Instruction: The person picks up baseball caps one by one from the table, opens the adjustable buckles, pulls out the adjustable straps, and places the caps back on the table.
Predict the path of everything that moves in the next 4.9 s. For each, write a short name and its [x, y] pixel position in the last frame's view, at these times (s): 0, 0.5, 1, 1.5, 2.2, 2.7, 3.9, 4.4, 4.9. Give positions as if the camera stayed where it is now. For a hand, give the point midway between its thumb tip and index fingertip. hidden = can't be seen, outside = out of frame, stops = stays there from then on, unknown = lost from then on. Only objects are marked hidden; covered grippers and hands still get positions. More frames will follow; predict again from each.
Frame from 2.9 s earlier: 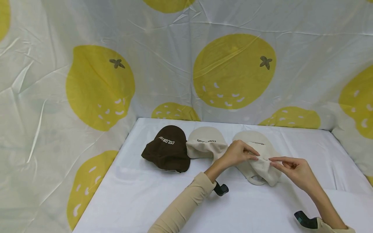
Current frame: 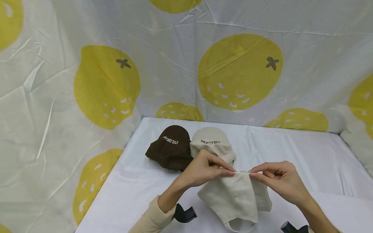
cream baseball cap: [236, 196] [220, 196] [218, 186] [218, 176] [216, 170] [211, 162] [208, 159] [213, 155] [214, 150]
left hand: [230, 174] [212, 172] [210, 161] [211, 152] [210, 143] [203, 137] [198, 134] [209, 147] [220, 159]
right hand: [250, 177] [230, 175] [227, 163] [227, 155] [229, 160] [218, 173] [222, 165] [226, 160] [226, 159]

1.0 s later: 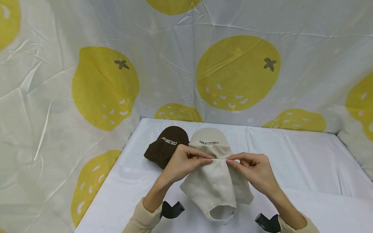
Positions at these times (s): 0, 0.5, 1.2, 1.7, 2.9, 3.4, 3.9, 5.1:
cream baseball cap: [217, 186] [217, 176] [214, 171] [209, 163] [206, 159] [211, 156] [212, 151] [214, 148]
left hand: [209, 161] [210, 152] [209, 144] [202, 138] [196, 135] [207, 148] [218, 160] [210, 149]
right hand: [225, 164] [225, 155] [228, 161] [217, 174] [220, 166] [224, 161] stops

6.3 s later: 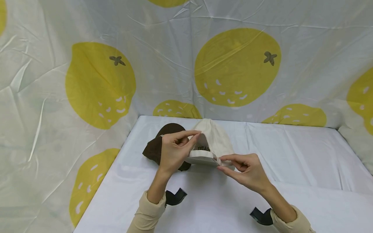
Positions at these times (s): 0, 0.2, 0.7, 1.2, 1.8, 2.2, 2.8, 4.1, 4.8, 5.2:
cream baseball cap: [211, 142] [211, 143] [210, 144] [211, 145] [210, 144] [206, 142] [206, 142] [204, 140] stops
left hand: [196, 136] [195, 135] [193, 135] [195, 136] [202, 142] [213, 153] [215, 151] [209, 146] [209, 148] [209, 151]
right hand: [216, 166] [218, 164] [223, 158] [229, 155] [227, 154] [222, 152] [222, 152] [216, 153] stops

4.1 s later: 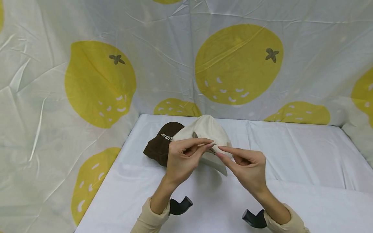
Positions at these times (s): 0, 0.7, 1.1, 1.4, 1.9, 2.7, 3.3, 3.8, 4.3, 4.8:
left hand: [209, 146] [209, 148] [209, 151] [209, 152] [210, 155] [207, 153] [202, 149] [200, 146] [200, 145] [199, 143]

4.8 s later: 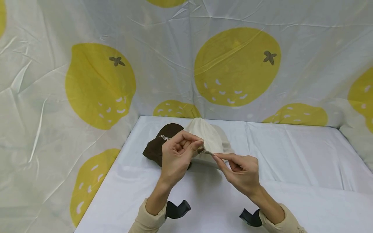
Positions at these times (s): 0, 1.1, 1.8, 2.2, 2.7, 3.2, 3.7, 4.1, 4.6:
left hand: [199, 143] [197, 143] [187, 137] [159, 129] [157, 132] [159, 134] [162, 135] [164, 136] [164, 138]
right hand: [212, 158] [212, 159] [212, 161] [207, 163] [208, 162] [207, 161] [202, 165] [192, 168] [187, 166]

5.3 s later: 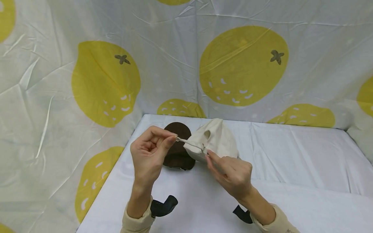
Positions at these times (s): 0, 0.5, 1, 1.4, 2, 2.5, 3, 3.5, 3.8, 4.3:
left hand: [172, 137] [170, 133] [180, 134] [194, 137] [206, 141] [212, 143] stops
right hand: [205, 156] [206, 156] [213, 151] [216, 148] [220, 145] stops

